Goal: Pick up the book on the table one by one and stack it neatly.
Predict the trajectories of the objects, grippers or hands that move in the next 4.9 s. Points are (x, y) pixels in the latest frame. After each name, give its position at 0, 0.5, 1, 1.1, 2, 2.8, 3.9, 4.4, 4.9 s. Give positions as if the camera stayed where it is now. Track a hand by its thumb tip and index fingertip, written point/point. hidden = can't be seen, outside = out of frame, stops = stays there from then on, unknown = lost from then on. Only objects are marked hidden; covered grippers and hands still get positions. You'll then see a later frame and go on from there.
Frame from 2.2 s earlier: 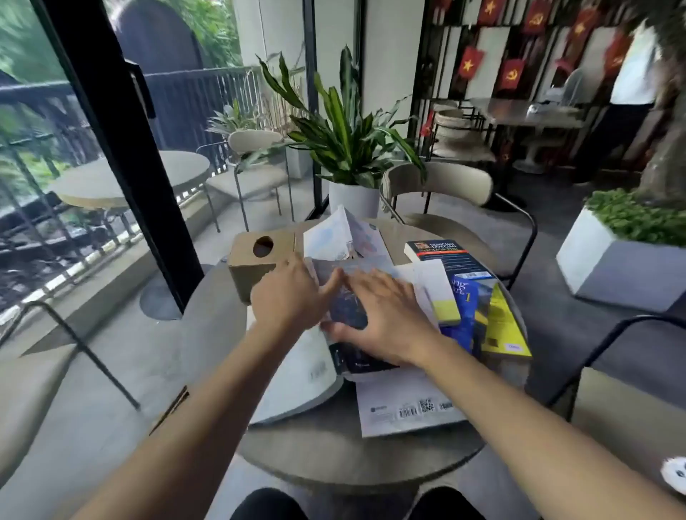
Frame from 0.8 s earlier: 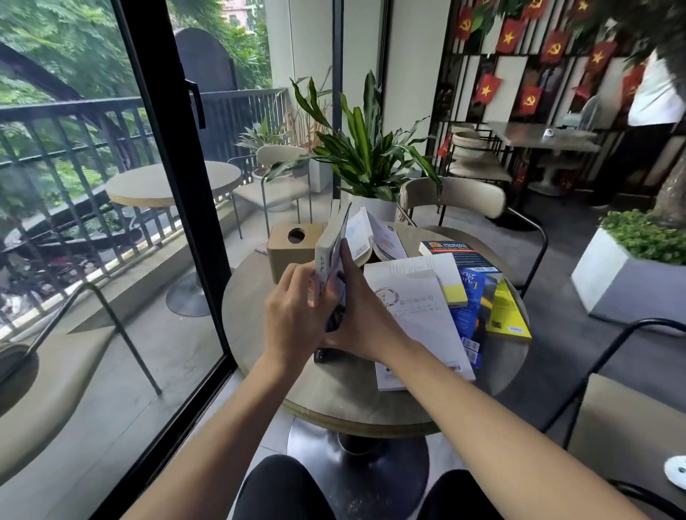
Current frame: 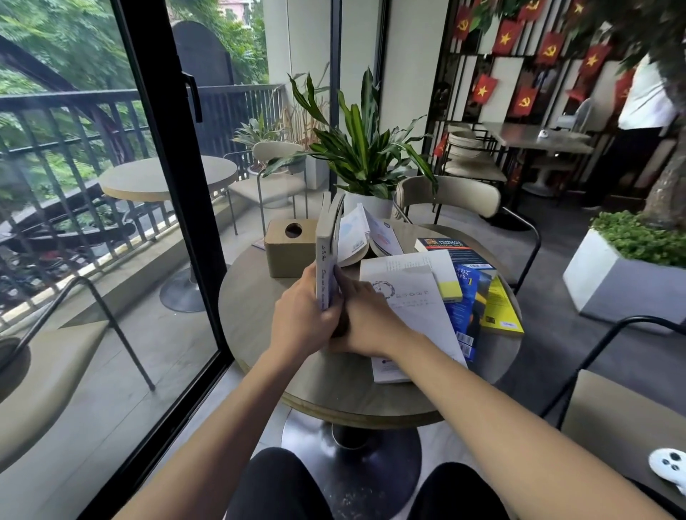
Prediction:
dark-covered book with white spine: (326, 268) (328, 269) (327, 267) (327, 267) (333, 270) (329, 266) (332, 268) (338, 267) (342, 264)
white book with round emblem: (409, 313) (403, 318) (382, 321) (377, 297) (345, 274) (345, 265) (346, 268) (349, 268) (352, 264)
white and yellow book: (437, 271) (437, 271) (437, 271) (437, 271) (437, 271) (404, 277) (395, 259) (365, 272) (364, 271)
left hand: (336, 289)/(323, 268) (339, 283)/(324, 262) (341, 286)/(325, 261) (339, 288)/(325, 257) (354, 322)/(336, 258) (349, 312)/(328, 264) (352, 310)/(328, 258) (374, 325)/(331, 255) (366, 317)/(333, 251)
right hand: (313, 346)/(333, 262) (369, 318)/(426, 281) (393, 281)/(414, 282) (403, 257)/(414, 258) (320, 300)/(338, 254) (381, 291)/(407, 257) (419, 245)/(428, 234) (361, 253)/(360, 239) (332, 299)/(360, 242)

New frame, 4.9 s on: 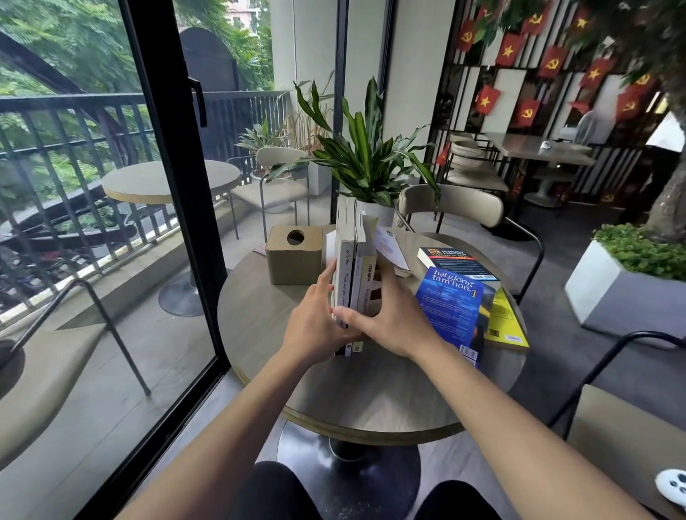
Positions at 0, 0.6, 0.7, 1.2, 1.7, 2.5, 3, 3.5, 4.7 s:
blue paperback book: (448, 311) (448, 311) (448, 311) (453, 318) (453, 318) (444, 266) (403, 265) (405, 269) (388, 250)
left hand: (368, 328)/(336, 260) (364, 313)/(344, 265) (370, 314)/(344, 266) (373, 314)/(343, 266) (373, 314)/(341, 264) (384, 315)/(342, 262) (383, 317)/(342, 263) (393, 324)/(341, 256) (384, 318)/(335, 258)
right hand: (334, 309)/(363, 252) (344, 304)/(370, 252) (362, 302)/(376, 251) (421, 316)/(482, 290) (419, 314)/(468, 310) (471, 261)/(480, 260) (410, 269)/(421, 260) (389, 282)/(381, 270) (359, 312)/(375, 217)

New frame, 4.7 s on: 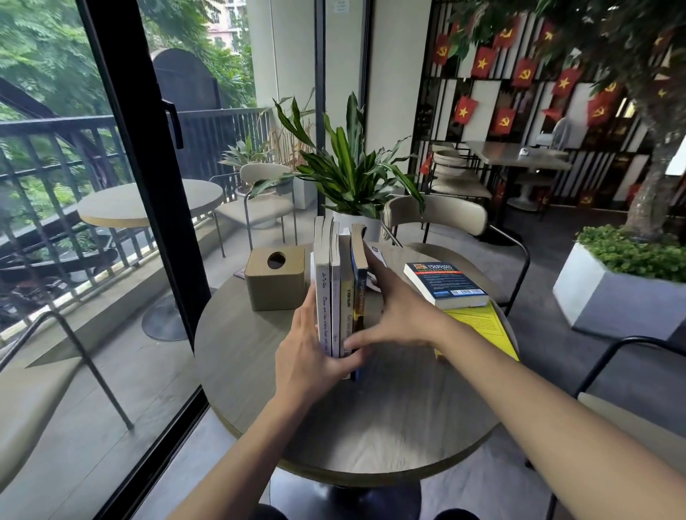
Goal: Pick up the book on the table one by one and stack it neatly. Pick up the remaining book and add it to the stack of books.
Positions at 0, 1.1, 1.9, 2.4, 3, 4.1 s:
pale lavender book: (374, 255) hidden (379, 240) (393, 247) (379, 275) (385, 285)
left hand: (370, 346)/(316, 283) (368, 326)/(313, 280) (368, 325)/(313, 281) (368, 327)/(314, 279) stops
right hand: (342, 343)/(356, 240) (345, 273)/(358, 250) (374, 261)/(369, 259) (411, 270)/(436, 243) (387, 311)/(390, 302) (377, 347)/(380, 305)

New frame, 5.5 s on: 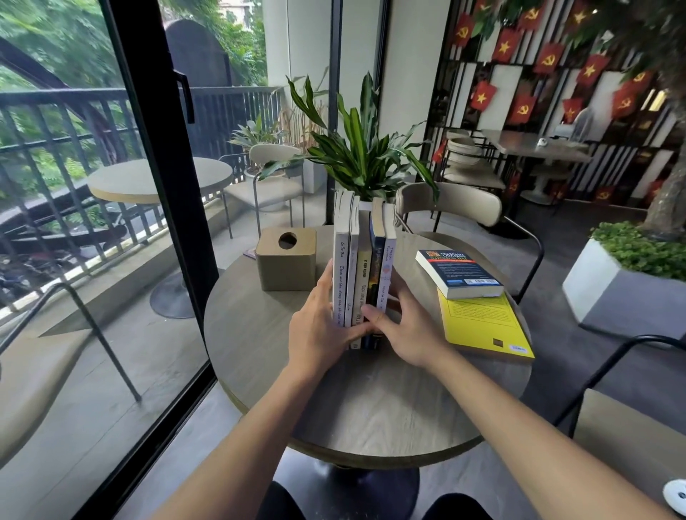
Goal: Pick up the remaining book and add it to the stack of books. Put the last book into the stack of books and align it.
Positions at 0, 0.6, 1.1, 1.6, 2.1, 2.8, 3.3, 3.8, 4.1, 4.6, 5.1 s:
dark book with orange stripe: (459, 272) (459, 272) (459, 272) (459, 272) (459, 272) (459, 268) (462, 260) (443, 239) (432, 269) (407, 274) (415, 274)
left hand: (380, 315)/(330, 260) (386, 311)/(332, 258) (386, 309)/(339, 258) (392, 307)/(338, 259) (397, 308)/(340, 259) (394, 309)/(339, 268) (394, 310)/(338, 269) (396, 310)/(338, 264) (395, 310)/(339, 262) (401, 318)/(342, 261) (404, 309)/(350, 264)
right hand: (361, 307)/(380, 265) (366, 308)/(379, 267) (365, 310)/(370, 274) (401, 304)/(394, 267) (447, 282)/(468, 251) (453, 275)/(482, 274) (451, 266)/(481, 261) (446, 250)/(458, 241) (430, 294)/(444, 275) (399, 273)/(394, 254) (395, 272)/(393, 254)

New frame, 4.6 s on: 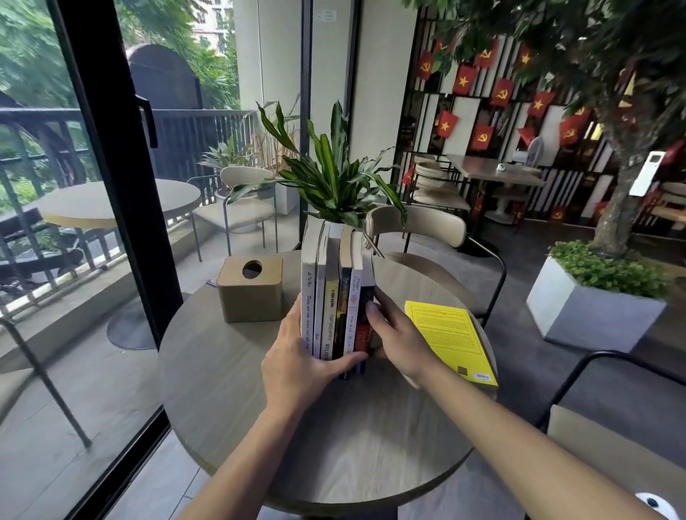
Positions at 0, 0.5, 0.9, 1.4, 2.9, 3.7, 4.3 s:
white and yellow book: (331, 303) (336, 301) (330, 301) (330, 301) (329, 301) (328, 299) (324, 292)
yellow book: (450, 341) (450, 341) (450, 341) (450, 341) (383, 309) (378, 302) (373, 287)
left hand: (366, 350)/(307, 292) (369, 340)/(315, 294) (367, 339)/(313, 290) (370, 342)/(305, 286) (357, 353)/(308, 289) (340, 342)/(303, 278) (322, 352)/(310, 267)
right hand: (363, 304)/(359, 283) (359, 303)/(357, 284) (352, 305)/(358, 284) (400, 314)/(422, 290) (369, 323)/(367, 302) (333, 348)/(353, 304) (330, 333)/(350, 295)

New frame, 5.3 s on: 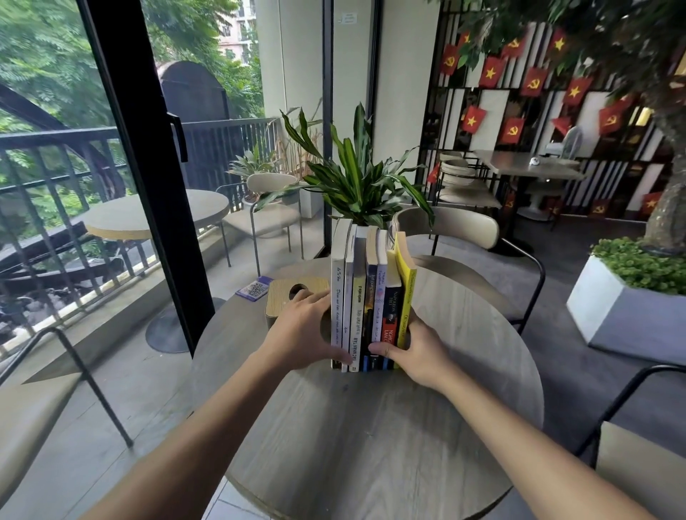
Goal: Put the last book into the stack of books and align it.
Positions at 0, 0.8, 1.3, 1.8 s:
left hand: (354, 355)/(343, 302) (353, 350)/(332, 293) stops
right hand: (368, 342)/(382, 305) (381, 348)/(389, 318) (382, 345)/(389, 321) (383, 351)/(397, 307)

